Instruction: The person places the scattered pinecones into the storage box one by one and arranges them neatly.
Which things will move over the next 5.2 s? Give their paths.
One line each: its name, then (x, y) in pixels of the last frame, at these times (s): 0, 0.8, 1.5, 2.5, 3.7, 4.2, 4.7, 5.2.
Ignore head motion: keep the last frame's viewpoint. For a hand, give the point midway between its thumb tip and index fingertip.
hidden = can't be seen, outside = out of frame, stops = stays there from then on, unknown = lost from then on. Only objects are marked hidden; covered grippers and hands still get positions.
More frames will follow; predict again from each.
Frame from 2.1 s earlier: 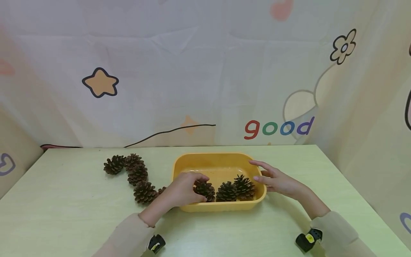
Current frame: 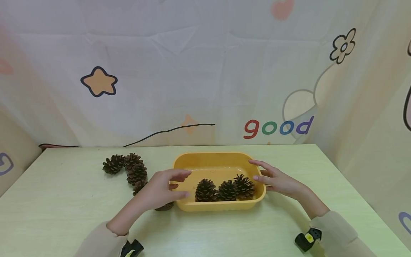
brown pinecone: (139, 188) (139, 188) (139, 188) (145, 192) (143, 192) (144, 190) (152, 185) (166, 183)
left hand: (194, 179) (160, 177) (149, 180) (151, 184) (149, 183) (149, 182) (157, 177) (171, 176)

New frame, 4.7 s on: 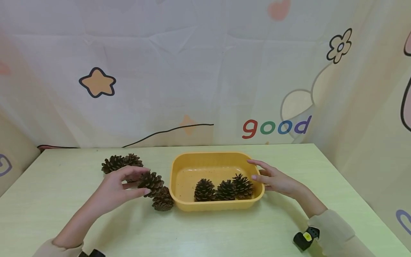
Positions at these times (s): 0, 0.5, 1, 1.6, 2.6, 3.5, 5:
brown pinecone: (151, 184) (165, 183) (178, 181) (184, 180) (184, 190) stops
left hand: (155, 177) (170, 175) (182, 174) (188, 174) (191, 184) (193, 186) (169, 181)

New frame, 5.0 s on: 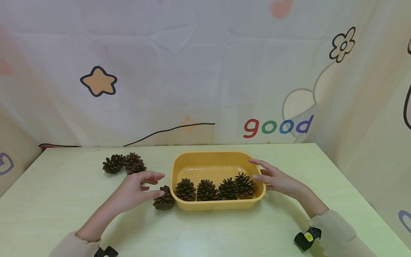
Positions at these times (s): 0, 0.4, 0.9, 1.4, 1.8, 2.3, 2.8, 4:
brown pinecone: (164, 198) (164, 198) (164, 198) (161, 198) (160, 196) (154, 190) (153, 183) (175, 173)
left hand: (169, 180) (169, 183) (170, 187) (170, 187) (168, 187) (162, 183) (161, 178) (182, 169)

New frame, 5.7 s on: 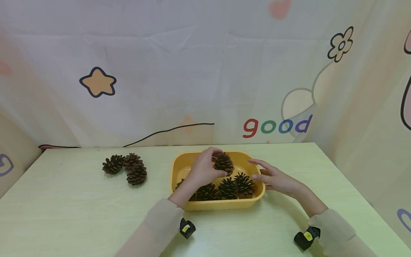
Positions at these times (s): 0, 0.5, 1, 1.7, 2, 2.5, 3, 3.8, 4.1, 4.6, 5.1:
brown pinecone: (223, 164) (227, 164) (226, 169) (240, 172) stops
left hand: (226, 160) (230, 162) (228, 167) (237, 165) (239, 167) (232, 168) (203, 163) (166, 163) (155, 163) (145, 163) (147, 166)

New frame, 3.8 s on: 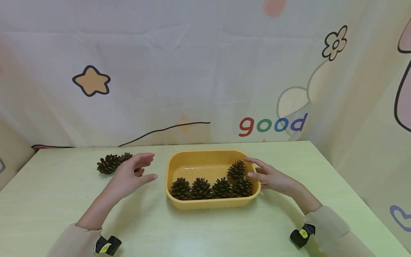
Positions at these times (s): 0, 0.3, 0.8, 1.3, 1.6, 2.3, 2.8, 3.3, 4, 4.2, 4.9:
brown pinecone: (137, 172) (137, 172) (137, 172) (132, 173) (132, 174) (131, 174) (132, 171) (140, 171) (155, 165) (161, 163) (184, 160)
left hand: (161, 162) (150, 163) (141, 163) (142, 166) (143, 167) (142, 168) (142, 166) (148, 165) (163, 159) (168, 158) (189, 155)

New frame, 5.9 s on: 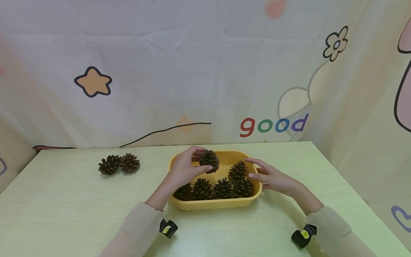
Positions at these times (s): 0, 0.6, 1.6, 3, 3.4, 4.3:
brown pinecone: (209, 161) (217, 166) (218, 172) stops
left hand: (211, 157) (221, 162) (222, 167) (209, 161) (194, 159) (155, 158)

